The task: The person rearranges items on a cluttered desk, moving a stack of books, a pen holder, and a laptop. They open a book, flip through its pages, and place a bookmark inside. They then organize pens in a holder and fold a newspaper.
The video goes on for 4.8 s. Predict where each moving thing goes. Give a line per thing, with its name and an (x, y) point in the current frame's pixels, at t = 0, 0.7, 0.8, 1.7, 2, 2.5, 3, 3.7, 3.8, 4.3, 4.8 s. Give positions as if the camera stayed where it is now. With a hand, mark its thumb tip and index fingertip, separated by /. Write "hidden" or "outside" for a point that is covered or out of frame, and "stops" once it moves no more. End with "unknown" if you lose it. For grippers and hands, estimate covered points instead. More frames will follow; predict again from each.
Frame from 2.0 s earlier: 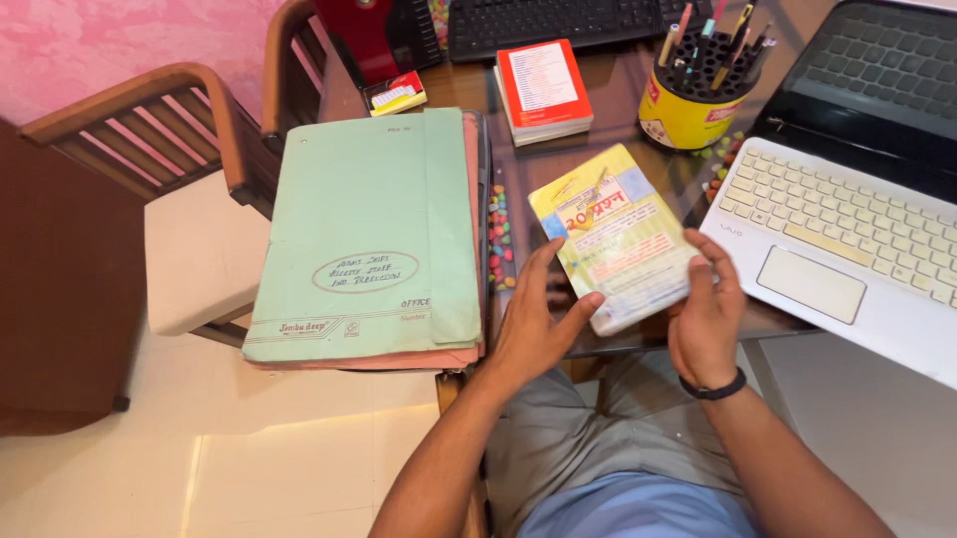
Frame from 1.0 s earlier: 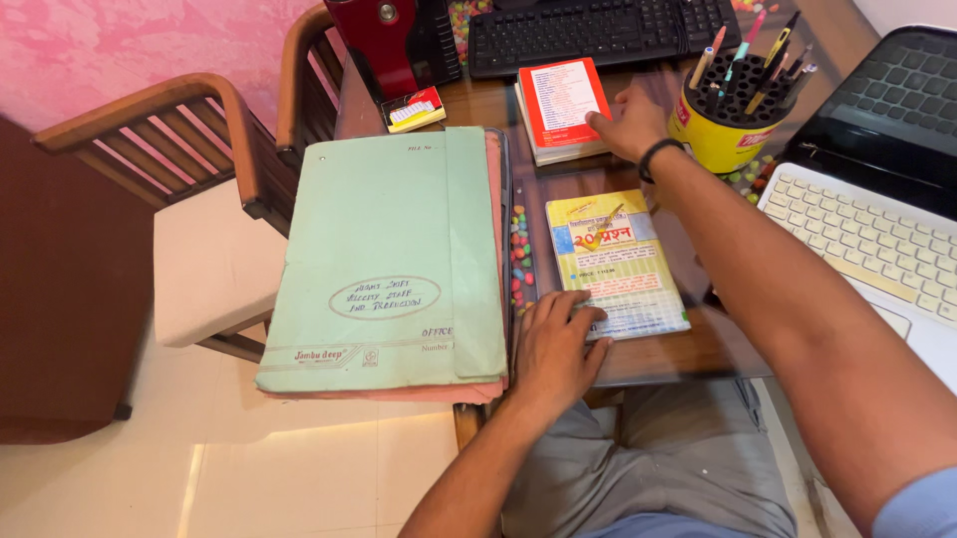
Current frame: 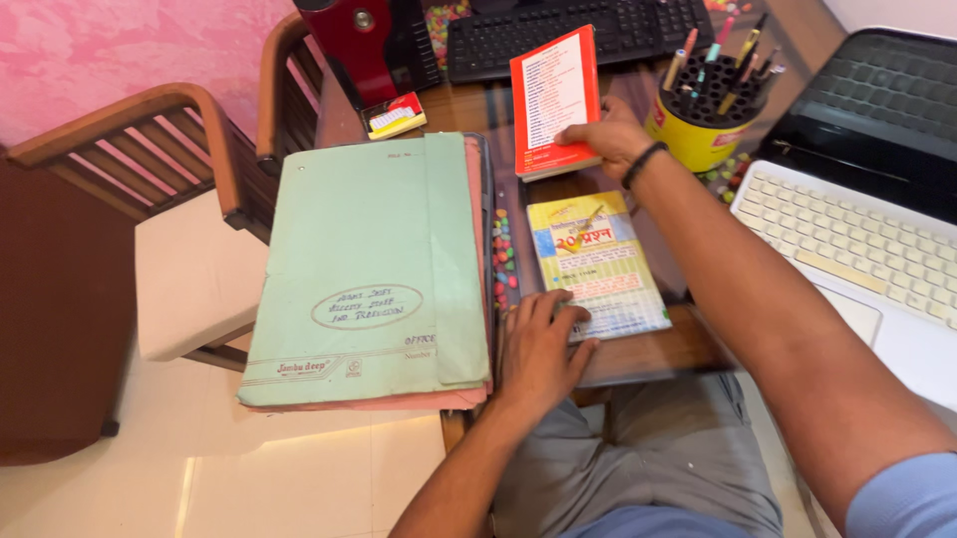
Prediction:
yellow book: (597, 266) (553, 260) (552, 258) (549, 253) (547, 253) (556, 245) (610, 207) (632, 253) (629, 252) (630, 232) (628, 242)
stack of small books with red cover: (556, 102) (626, 275) (625, 274) (621, 285) (618, 283) (626, 278) (644, 303) (647, 318) stops
left hand: (594, 345)/(583, 320) (562, 331)/(566, 300) (562, 328)/(566, 297) (570, 319)/(556, 297) (576, 319)/(558, 300) (576, 321)/(559, 300) (585, 336)/(551, 268) (605, 346)/(553, 277) (597, 345)/(536, 273) (595, 336)/(558, 299) (595, 340)/(554, 291)
right hand: (559, 135)/(576, 105) (631, 303)/(627, 271) (630, 302)/(627, 269) (641, 299)/(658, 253) (637, 294)/(658, 249) (651, 284)/(650, 250) (662, 320)/(673, 241) (647, 328)/(657, 274) (649, 330)/(665, 270) (652, 319)/(664, 268) (647, 319)/(661, 271)

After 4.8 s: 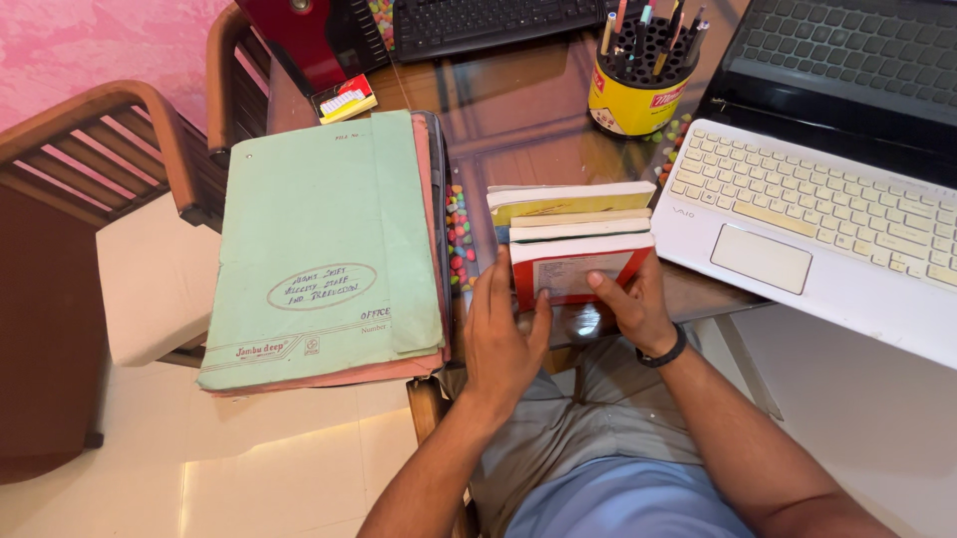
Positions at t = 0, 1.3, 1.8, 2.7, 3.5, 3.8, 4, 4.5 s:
yellow book: (570, 200) (577, 206) (537, 165) (470, 200) (473, 157) (461, 114) (457, 112) (427, 94)
stack of small books with red cover: (580, 263) (591, 263) (585, 253) (542, 233) (521, 144) (503, 100) (498, 98) (469, 101)
left hand: (542, 293)/(499, 247) (539, 294)/(505, 240) (550, 298)/(522, 252) (519, 276)/(507, 251) (516, 269)/(499, 246) (520, 271)/(498, 248) (527, 273)/(505, 248) (517, 279)/(500, 256)
right hand: (594, 274)/(608, 229) (579, 283)/(590, 243) (588, 250)/(586, 218) (588, 272)/(579, 249) (548, 160)/(544, 164) (527, 110)/(529, 122) (520, 104)/(523, 118) (581, 216)/(587, 185)

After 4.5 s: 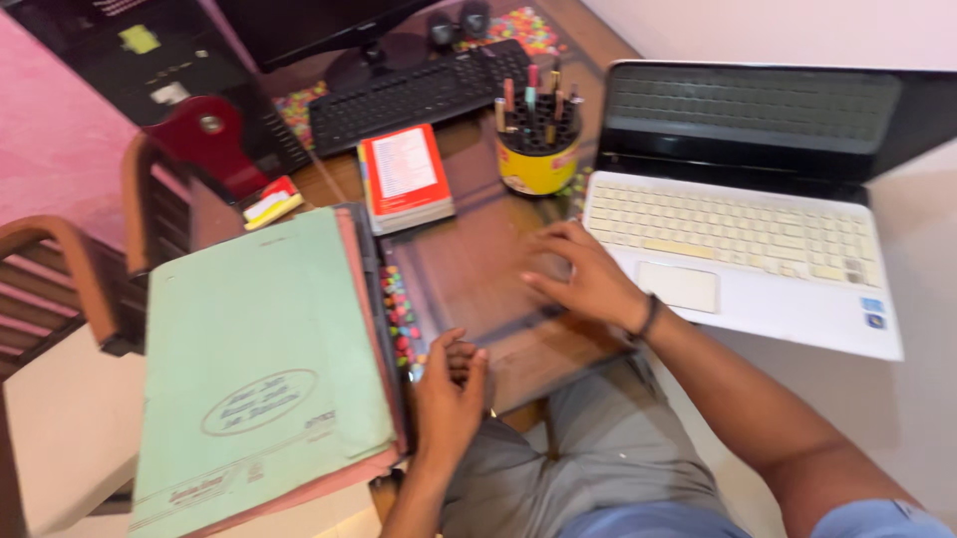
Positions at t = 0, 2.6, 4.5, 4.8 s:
yellow and black pen holder: (538, 146) (538, 146) (538, 146) (560, 153)
white laptop: (733, 206) (721, 186) (734, 173) (731, 175)
right hand: (533, 282)/(534, 252) (779, 314)/(862, 237) (787, 298)/(850, 237) (789, 309)/(846, 243)

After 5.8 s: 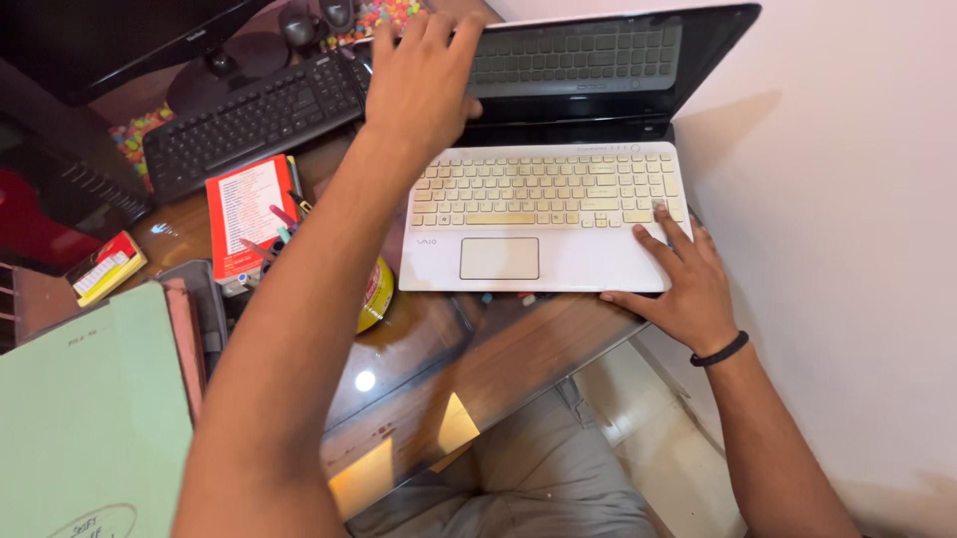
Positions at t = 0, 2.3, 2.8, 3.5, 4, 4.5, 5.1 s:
white laptop: (544, 172) (537, 158) (537, 149) (535, 165) stops
right hand: (607, 299)/(640, 231) (614, 286)/(634, 235) (619, 273)/(637, 222) (674, 92)/(663, 91) (630, 124)/(661, 58) stops

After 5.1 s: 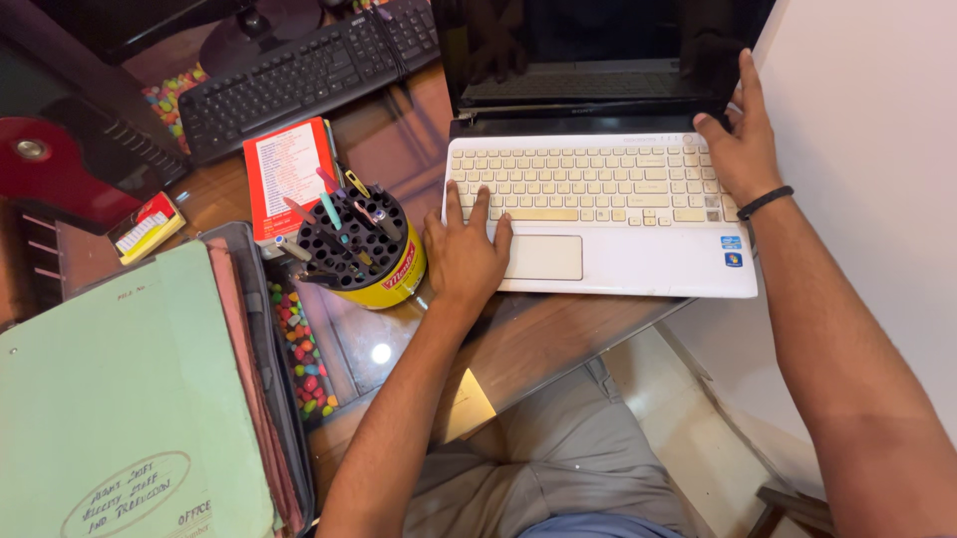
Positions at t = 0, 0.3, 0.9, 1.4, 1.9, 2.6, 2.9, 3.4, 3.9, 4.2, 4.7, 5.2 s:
yellow and black pen holder: (366, 251) (366, 251) (366, 251) (366, 251) (366, 251) (366, 251) (366, 251) (366, 251) (366, 251) (366, 251) (366, 251) (332, 263)
grey pen: (295, 250) (295, 250) (295, 250) (295, 250) (295, 250) (295, 250) (295, 250) (295, 250) (295, 250) (295, 250) (295, 250) (216, 266)
left hand: (506, 220)/(485, 190) (507, 219)/(485, 188) (506, 219)/(482, 188) (506, 220)/(483, 187) (507, 219)/(484, 186) (500, 218)/(481, 187) (501, 218)/(480, 188) (499, 217)/(478, 187) (498, 218)/(477, 188) (501, 227)/(480, 200) (448, 327)/(432, 314) (248, 262)/(238, 242)
right hand: (699, 121)/(748, 52) (704, 119)/(750, 51) (705, 119)/(750, 57) (707, 115)/(751, 51) (699, 119)/(751, 50) (697, 117)/(748, 51) (700, 114)/(751, 55) (690, 119)/(743, 51) (693, 116)/(745, 52) (705, 121)/(750, 60) (485, 280)/(482, 255) (395, 292)/(412, 179)

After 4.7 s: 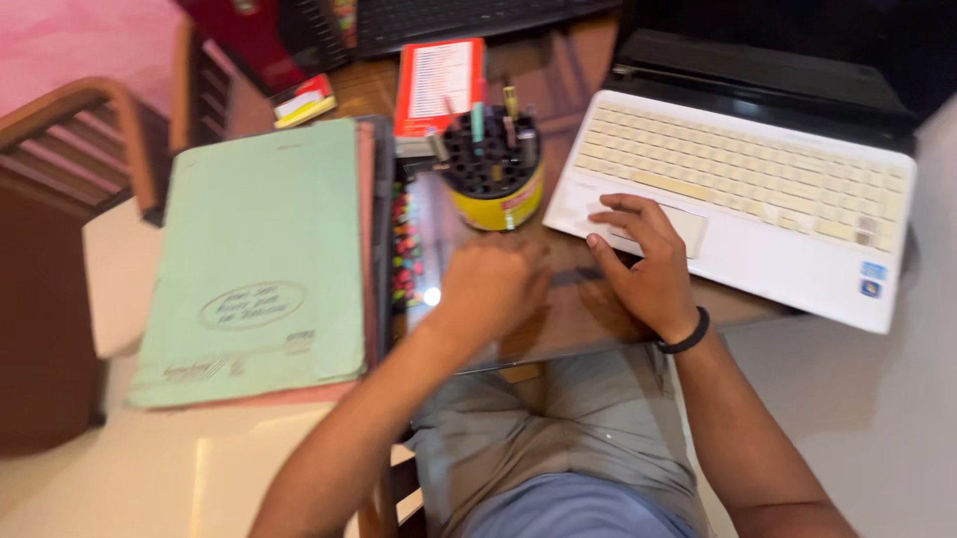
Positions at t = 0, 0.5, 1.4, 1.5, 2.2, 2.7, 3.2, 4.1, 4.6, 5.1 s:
yellow and black pen holder: (493, 169) (467, 185) (457, 173) (456, 172) (456, 171) (456, 168) (453, 165) (431, 161) stops
teal pen: (477, 124) (477, 124) (451, 138) (448, 140) (447, 139) (445, 135) (444, 134) hidden hidden hidden
grey pen: (438, 146) (378, 162) hidden hidden hidden hidden hidden hidden hidden hidden
left hand: (548, 273)/(535, 259) (393, 173)/(388, 154) (458, 123)/(457, 106) (459, 127)/(453, 110) (458, 124)/(452, 112) (458, 118)/(448, 110) (453, 117)/(457, 108) (413, 144)/(416, 130) (415, 148)/(415, 154) (423, 150)/(428, 156)
right hand: (594, 236)/(598, 212) (505, 231)/(547, 130) (489, 232)/(514, 111) (492, 233)/(513, 112) (490, 235)/(510, 114) (491, 234)/(511, 114) (488, 232)/(507, 113) (478, 247)/(488, 113) (478, 252)/(478, 123) (478, 250)/(480, 120)

